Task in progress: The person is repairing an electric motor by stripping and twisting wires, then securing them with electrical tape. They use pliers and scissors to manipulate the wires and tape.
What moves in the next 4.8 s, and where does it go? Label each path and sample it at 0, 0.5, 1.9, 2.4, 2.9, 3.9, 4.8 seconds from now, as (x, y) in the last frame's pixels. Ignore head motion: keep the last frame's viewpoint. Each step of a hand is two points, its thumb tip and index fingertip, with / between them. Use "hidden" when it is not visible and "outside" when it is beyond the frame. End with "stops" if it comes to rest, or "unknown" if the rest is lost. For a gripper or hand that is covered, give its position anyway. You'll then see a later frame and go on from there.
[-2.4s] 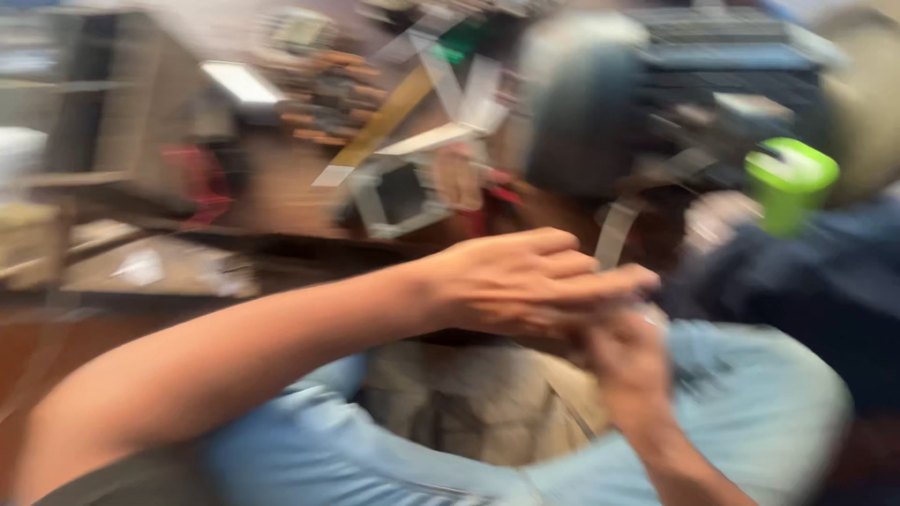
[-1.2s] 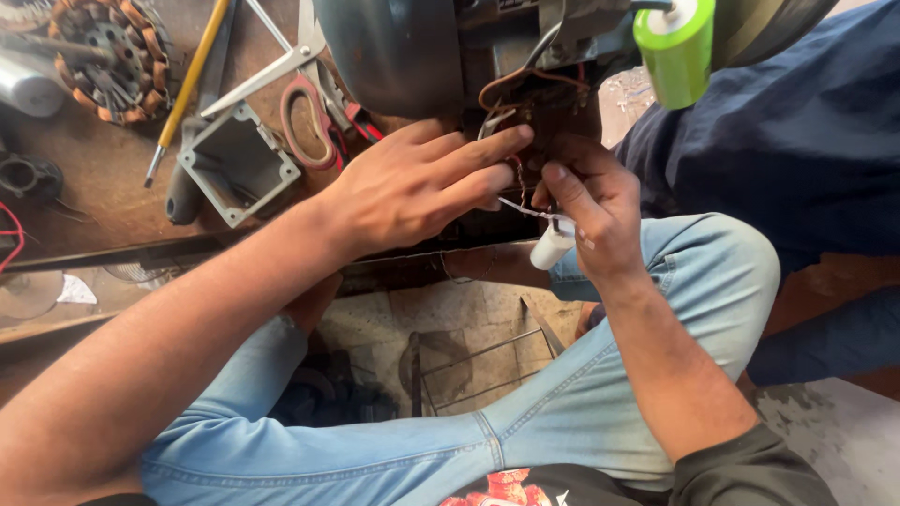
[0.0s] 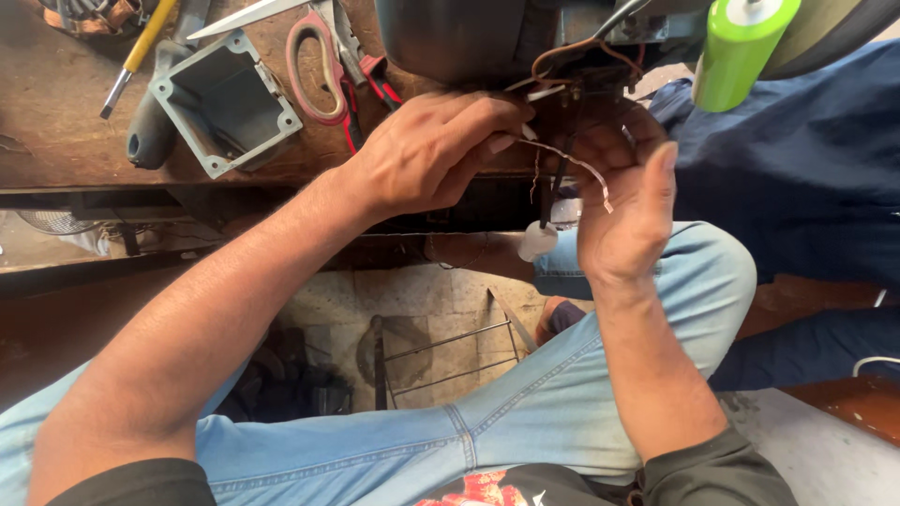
white cylindrical capacitor with black lead: (537, 242) hidden (525, 238) (529, 240) (508, 244) (488, 244) (480, 248)
left hand: (502, 145)/(520, 118) (527, 143)/(521, 122) (527, 116)/(544, 95) (521, 114)/(543, 92) (504, 127)/(528, 110) (509, 133)/(534, 103) (511, 133)/(517, 114)
right hand: (673, 150)/(614, 108) (622, 157)/(599, 124) (597, 116)/(612, 116) (594, 122)/(604, 108) (559, 139)/(561, 135) (569, 138)/(572, 118) (556, 127)/(573, 101)

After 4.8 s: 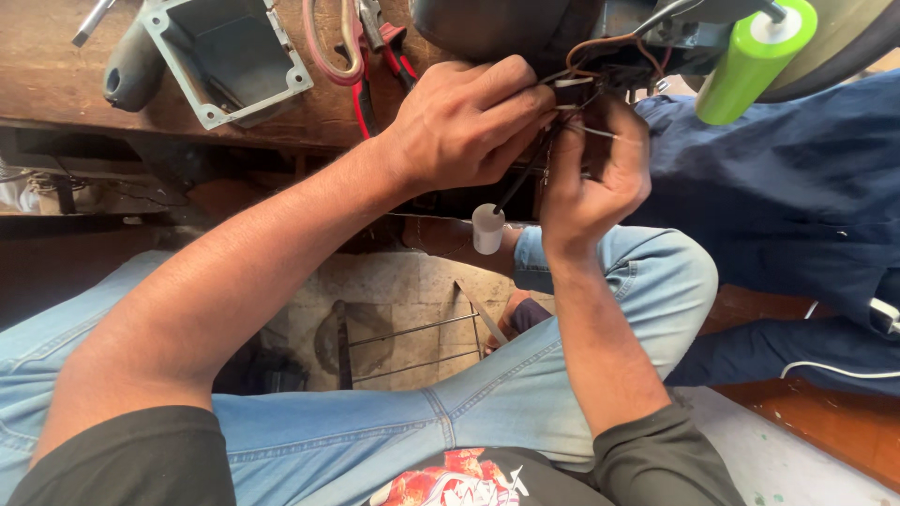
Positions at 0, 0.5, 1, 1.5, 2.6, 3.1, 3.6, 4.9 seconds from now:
white cylindrical capacitor with black lead: (488, 228) (490, 228) (493, 229) (512, 232) (514, 225) (504, 229) (489, 227) (477, 231)
left hand: (538, 119)/(549, 100) (532, 118)/(546, 100) (545, 126)/(567, 95) (547, 114)/(560, 97) (524, 107)/(555, 87) (523, 110)/(548, 88) (525, 117)/(544, 88) unknown
right hand: (575, 119)/(593, 96) (574, 118)/(594, 96) (569, 133)/(576, 111) (589, 128)/(596, 106) (584, 135)/(587, 108) (577, 132)/(581, 112) (570, 136)/(573, 118) (554, 144)/(553, 127)

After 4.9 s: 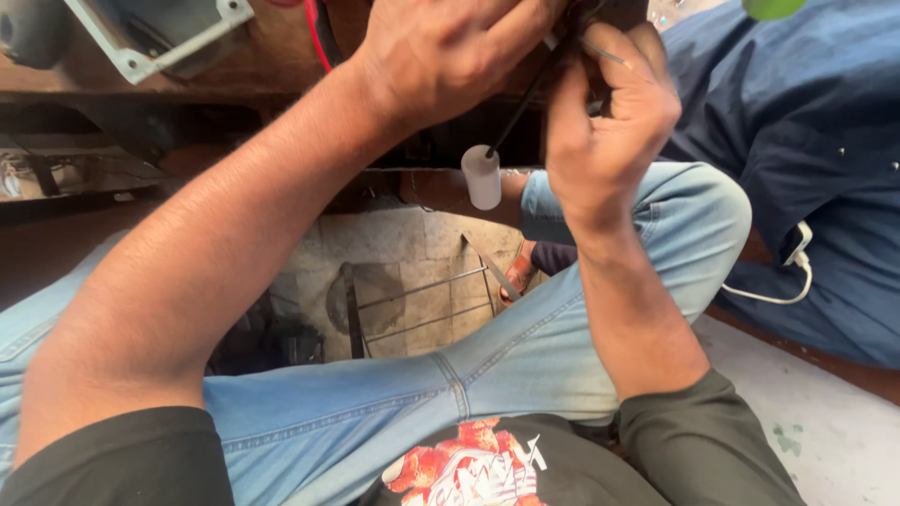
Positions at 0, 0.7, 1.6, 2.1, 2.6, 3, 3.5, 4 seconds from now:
white cylindrical capacitor with black lead: (482, 177) (480, 164) (508, 148) (522, 145) (552, 140) (577, 133) (559, 138) (523, 129)
right hand: (574, 57)/(572, 34) (590, 13)/(601, 19) (609, 0)/(606, 6) (611, 7)/outside outside (613, 8)/outside (579, 37)/(595, 14) (603, 3)/(618, 2)

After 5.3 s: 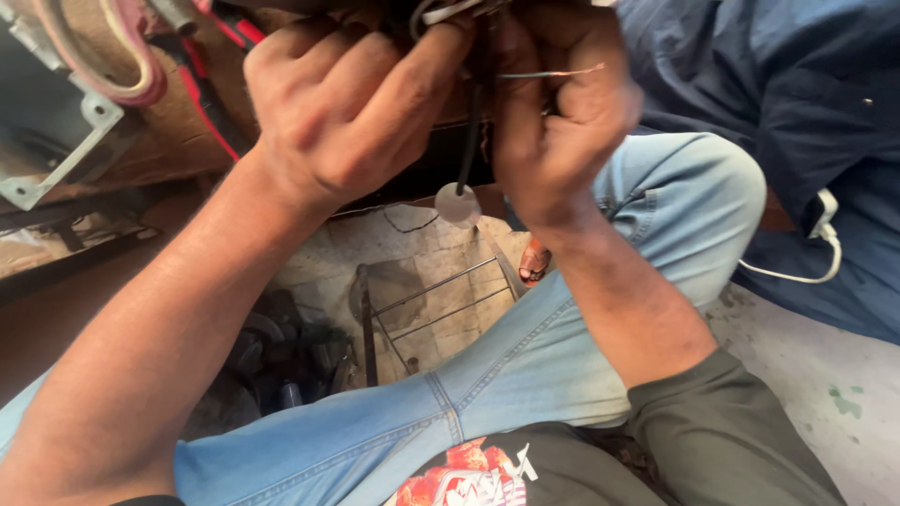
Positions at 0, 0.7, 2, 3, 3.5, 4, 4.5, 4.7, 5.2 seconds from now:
white cylindrical capacitor with black lead: (458, 205) (469, 230) (458, 257) (458, 257) (458, 257) (485, 224) (506, 213) hidden hidden
red and black handled pliers: (204, 59) (204, 59) (204, 59) (222, 127) (424, 346) (637, 169) (659, 63) (646, 68) (680, 17)
pink-handled scissors: (110, 49) (110, 49) (110, 49) outside outside stops
left hand: (410, 50)/(450, 21) (440, 44)/(470, 36) (302, 220)/(301, 198) outside (249, 163)/(221, 118) (521, 92)/(502, 91) (516, 76)/(529, 92) (515, 80)/(531, 109) (530, 99)/(552, 105)
right hand: (514, 23)/(523, 23) (514, 64)/(521, 52) (548, 164)/(575, 137) (267, 256)/(296, 181) (485, 429)/(420, 395) (663, 235)/(649, 170) (717, 136)/(688, 75) (715, 143)/(674, 78) (693, 94)/(675, 39)

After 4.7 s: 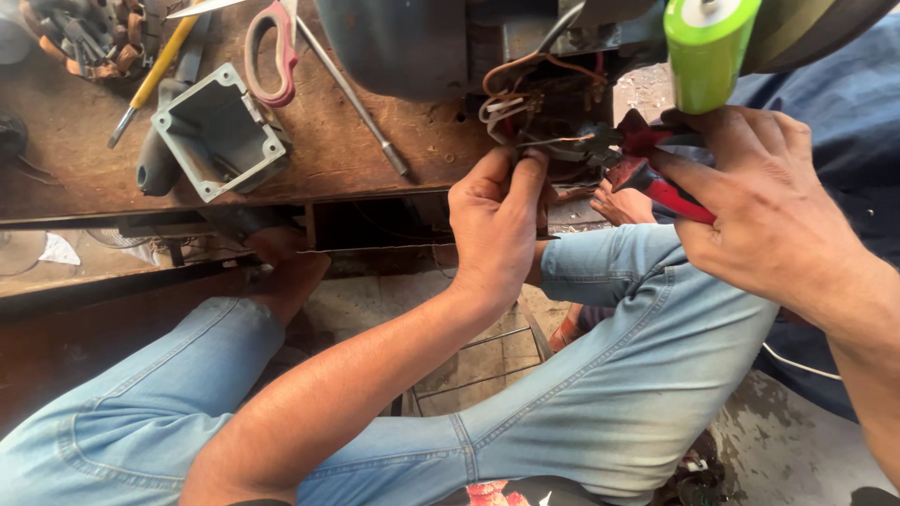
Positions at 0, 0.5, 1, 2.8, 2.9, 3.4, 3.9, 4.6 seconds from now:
red and black handled pliers: (637, 155) (678, 129) (708, 125) (293, 140) stops
left hand: (536, 152)/(547, 173) (540, 161)/(559, 169) (552, 162)/(563, 160) (138, 325)/(146, 274) (214, 343)/(221, 306) (266, 194)/(259, 178) (260, 115)/(237, 109) unknown
right hand: (688, 211)/(653, 161) (692, 183)/(678, 142) (696, 173)/(657, 126) (330, 321)/(313, 302) (340, 315)/(322, 292) (379, 243)/(389, 222) (412, 207)/(432, 194) (399, 205)/(414, 198)

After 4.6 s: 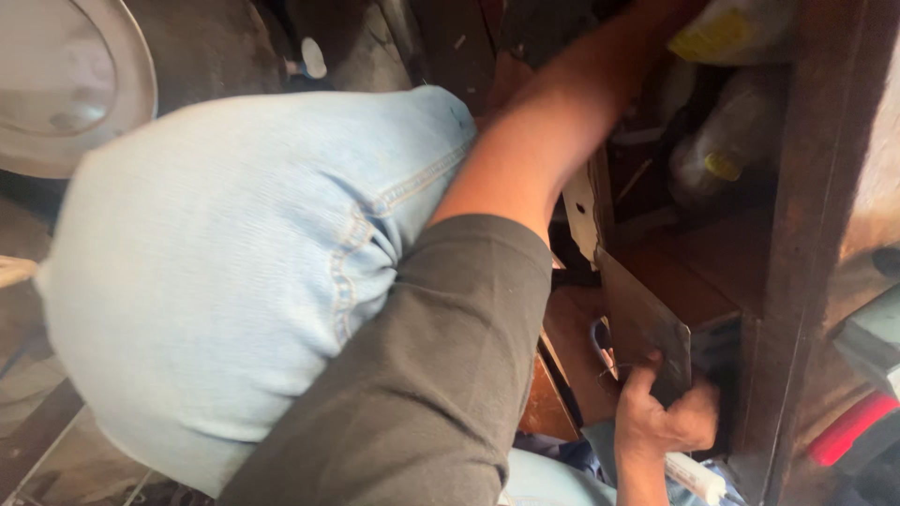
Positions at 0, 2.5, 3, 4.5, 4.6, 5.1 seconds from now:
right hand: (656, 354)/(674, 378) (664, 360)/(688, 379) (660, 355)/(682, 380) (617, 420)/(652, 412) (601, 486)/(637, 469) outside

